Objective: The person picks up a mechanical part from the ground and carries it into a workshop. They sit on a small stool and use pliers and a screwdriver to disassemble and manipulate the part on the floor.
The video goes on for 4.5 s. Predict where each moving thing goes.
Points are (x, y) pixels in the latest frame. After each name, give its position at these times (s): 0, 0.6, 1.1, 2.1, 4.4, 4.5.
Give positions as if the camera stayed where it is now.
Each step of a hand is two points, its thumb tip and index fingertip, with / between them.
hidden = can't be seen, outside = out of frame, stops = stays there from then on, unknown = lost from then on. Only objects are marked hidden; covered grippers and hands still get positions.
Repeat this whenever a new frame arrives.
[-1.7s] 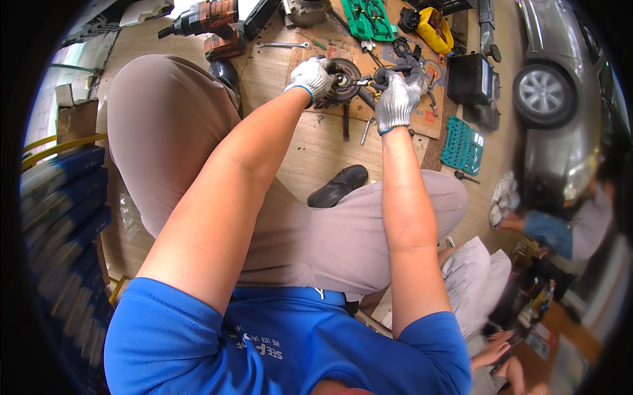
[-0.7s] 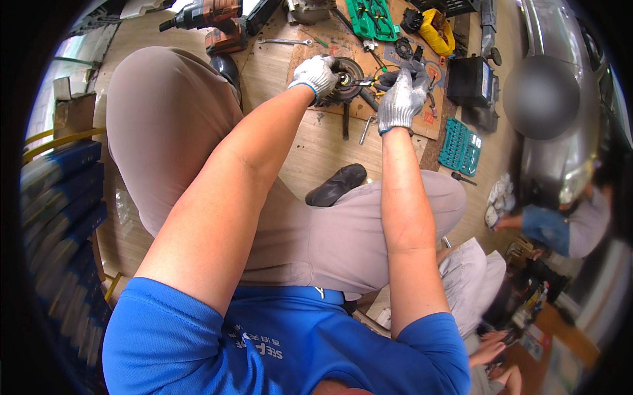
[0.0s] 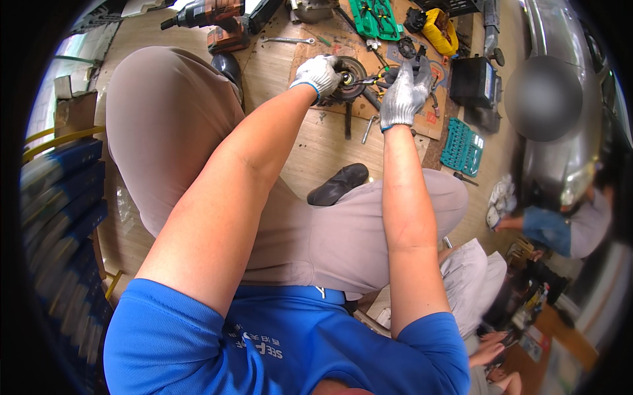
black-handled snap ring pliers: (380, 79) (376, 76) (370, 76) (363, 75) (351, 73) (350, 72)
right hand: (405, 62)/(419, 57) (393, 59)/(407, 51) (371, 63)/(396, 49) (371, 56)/(382, 47) (352, 42)/(360, 36) (353, 40)/(361, 35)

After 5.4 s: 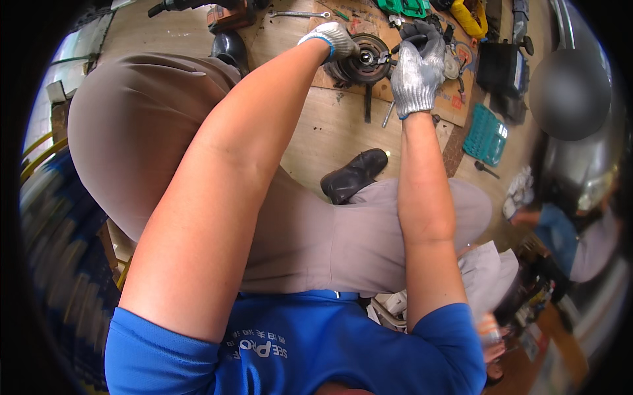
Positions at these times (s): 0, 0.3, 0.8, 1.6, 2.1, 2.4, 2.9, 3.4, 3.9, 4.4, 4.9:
black-handled snap ring pliers: (392, 57) (388, 55) (393, 56) (386, 54) (376, 46) (372, 42) (466, 60) (423, 101) (408, 66) (402, 1) outside
left hand: (359, 55)/(344, 44) (360, 54)/(342, 45) (355, 51)/(346, 48) (356, 49)/(348, 40) (360, 48)/(346, 41) (361, 50)/(347, 44) (357, 47)/(341, 44) (353, 47)/(338, 48) (342, 46)/(334, 45) stops
right hand: (403, 41)/(413, 24) (404, 47)/(412, 29) (400, 39)/(413, 25) (399, 41)/(413, 28) (404, 52)/(414, 24) (408, 49)/(413, 22) (483, 52)/(498, 34) (446, 87)/(440, 85) (398, 69)/(399, 68) (419, 10)/(407, 8) (420, 84)/(412, 91)

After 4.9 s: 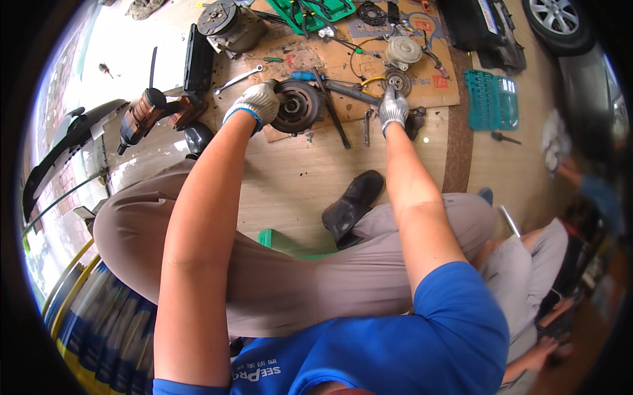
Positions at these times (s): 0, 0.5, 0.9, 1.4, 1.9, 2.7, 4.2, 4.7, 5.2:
blue-handled screwdriver: (312, 77) (312, 77) (314, 79) (342, 58) (432, 143) (315, 29) (283, 51) (291, 54) (286, 58)
long dark metal bar: (331, 109) (331, 109) (331, 109) (331, 109) (331, 109) (331, 109) (348, 77) (329, 51) (318, 54)
left hand: (285, 95)/(275, 91) (283, 94)/(275, 88) (286, 97)/(279, 85) (287, 89)/(281, 84) (254, 88)/(256, 89) (269, 48)/(284, 7) (312, 60)/(293, 49) (315, 67)/(294, 50) (310, 68)/(293, 58)
right hand: (390, 83)/(388, 92) (357, 96)/(361, 93) (342, 75)/(344, 75) (365, 76)/(367, 76) (382, 83)/(392, 28) (305, 45)/(327, 28) (359, 112)/(367, 112) (378, 109)/(374, 69) (372, 111)/(360, 69)

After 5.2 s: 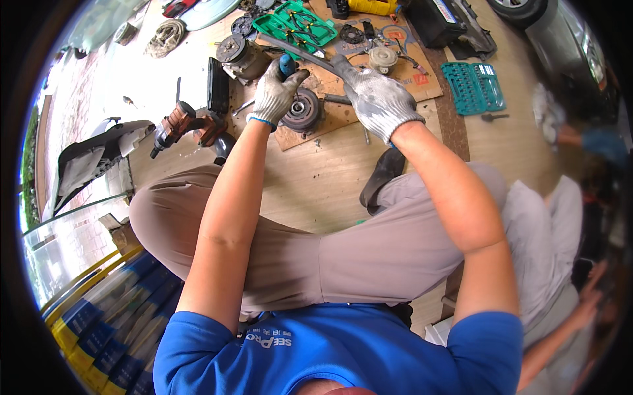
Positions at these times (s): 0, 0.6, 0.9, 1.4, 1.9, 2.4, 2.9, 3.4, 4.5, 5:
blue-handled screwdriver: (288, 68) (275, 70) (274, 75) (277, 86) (282, 94) (283, 92) (272, 96) (276, 97) (287, 79) (293, 84)
long dark metal bar: (309, 57) (309, 49) (298, 57) (292, 61) (274, 84) (274, 87) (281, 76) (269, 91) (315, 61) (312, 61)
left hand: (306, 73)/(293, 69) (291, 74)/(279, 70) (293, 77)/(280, 77) (287, 100)/(291, 88) (288, 109)/(291, 98) (289, 108)/(297, 99) (288, 107)/(290, 96) (295, 106)/(296, 98) (311, 86)/(297, 81) (314, 92)/(303, 87)
right hand: (352, 88)/(338, 61) (352, 83)/(341, 53) (343, 87)/(331, 60) (341, 87)/(330, 63) (342, 98)/(322, 81) (341, 98)/(318, 80) (337, 96)/(321, 69) (334, 106)/(311, 79) (353, 84)/(347, 65) (347, 86)/(338, 60)

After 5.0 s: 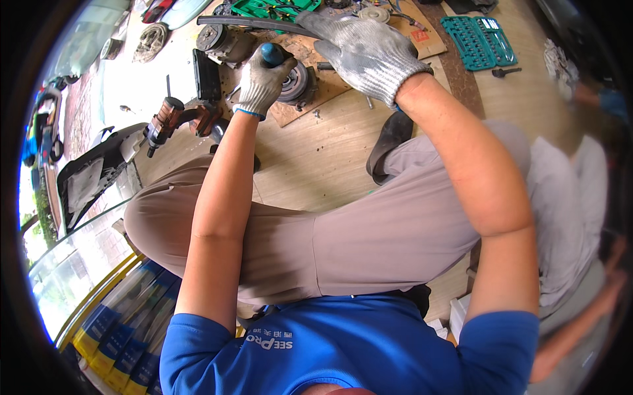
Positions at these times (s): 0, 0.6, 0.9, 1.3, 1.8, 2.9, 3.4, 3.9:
blue-handled screwdriver: (272, 56) (280, 61) (278, 60) (277, 59) (231, 46) (343, 66) (295, 66) (292, 63)
long dark metal bar: (265, 24) (276, 47) (268, 44) (280, 47) (295, 6) (323, 19) (269, 44) (268, 32)
left hand: (296, 60)/(284, 58) (299, 67)/(292, 59) (299, 65)/(293, 58) (298, 66)/(290, 61) (252, 43)/(250, 42) (345, 76)/(323, 61) (310, 85)/(269, 93) (307, 77)/(268, 83)
right hand: (320, 43)/(306, 19) (326, 59)/(308, 34) (330, 65)/(310, 39) (335, 66)/(319, 45) (338, 37)/(325, 6) (332, 65)/(348, 60) (306, 61)/(314, 42) (289, 50)/(316, 40)

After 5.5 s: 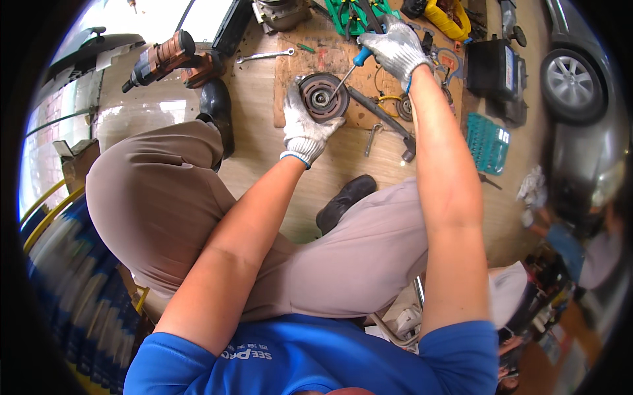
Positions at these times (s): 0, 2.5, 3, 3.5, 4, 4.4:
blue-handled screwdriver: (356, 64) (365, 47) (338, 33) (356, 40) (360, 40) (354, 39)
long dark metal bar: (371, 18) (424, 43) (441, 39) (438, 39) (413, 28) (409, 25)
left hand: (342, 118)/(299, 83) (374, 66)/(373, 57) (351, 51)/(345, 40) (369, 58)/(362, 49) (369, 57)/(365, 48) (366, 57)/(360, 47)
right hand: (360, 38)/(375, 30) (423, 59)/(419, 58) (443, 57)/(450, 46) (441, 56)/(443, 48) (427, 46)/(431, 29) (424, 48)/(431, 34)

